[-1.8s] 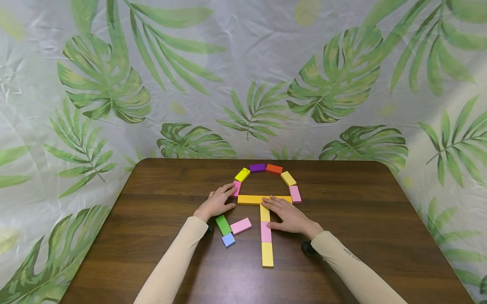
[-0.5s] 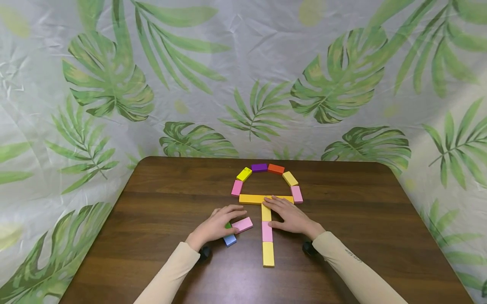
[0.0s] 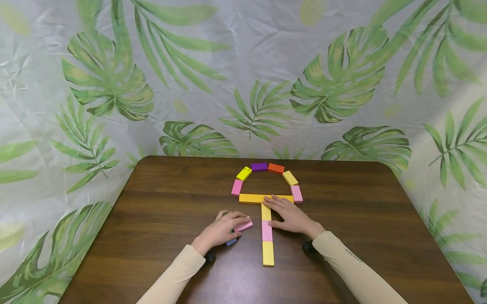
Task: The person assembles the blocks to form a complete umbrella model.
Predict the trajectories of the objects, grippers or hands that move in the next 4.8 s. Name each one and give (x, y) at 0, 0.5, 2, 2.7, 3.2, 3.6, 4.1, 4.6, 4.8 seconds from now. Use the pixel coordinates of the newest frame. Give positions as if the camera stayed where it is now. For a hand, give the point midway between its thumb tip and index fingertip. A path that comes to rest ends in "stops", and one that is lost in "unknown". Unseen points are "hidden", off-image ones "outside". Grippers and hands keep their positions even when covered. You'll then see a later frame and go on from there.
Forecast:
light pink rectangular block: (243, 225) (245, 225) (250, 265) (253, 272) (257, 276) stops
left hand: (249, 226) (250, 223) (256, 263) (256, 270) (260, 276) (263, 280) (264, 281) (260, 279) (260, 278)

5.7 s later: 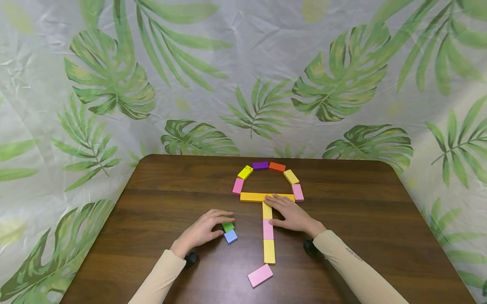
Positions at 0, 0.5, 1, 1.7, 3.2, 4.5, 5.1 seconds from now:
green rectangular block: (228, 225) (228, 225) (227, 225) (228, 227) (237, 273) (240, 269) (240, 268)
left hand: (233, 224) (232, 222) (233, 223) (234, 227) (243, 271) (243, 260) (238, 245)

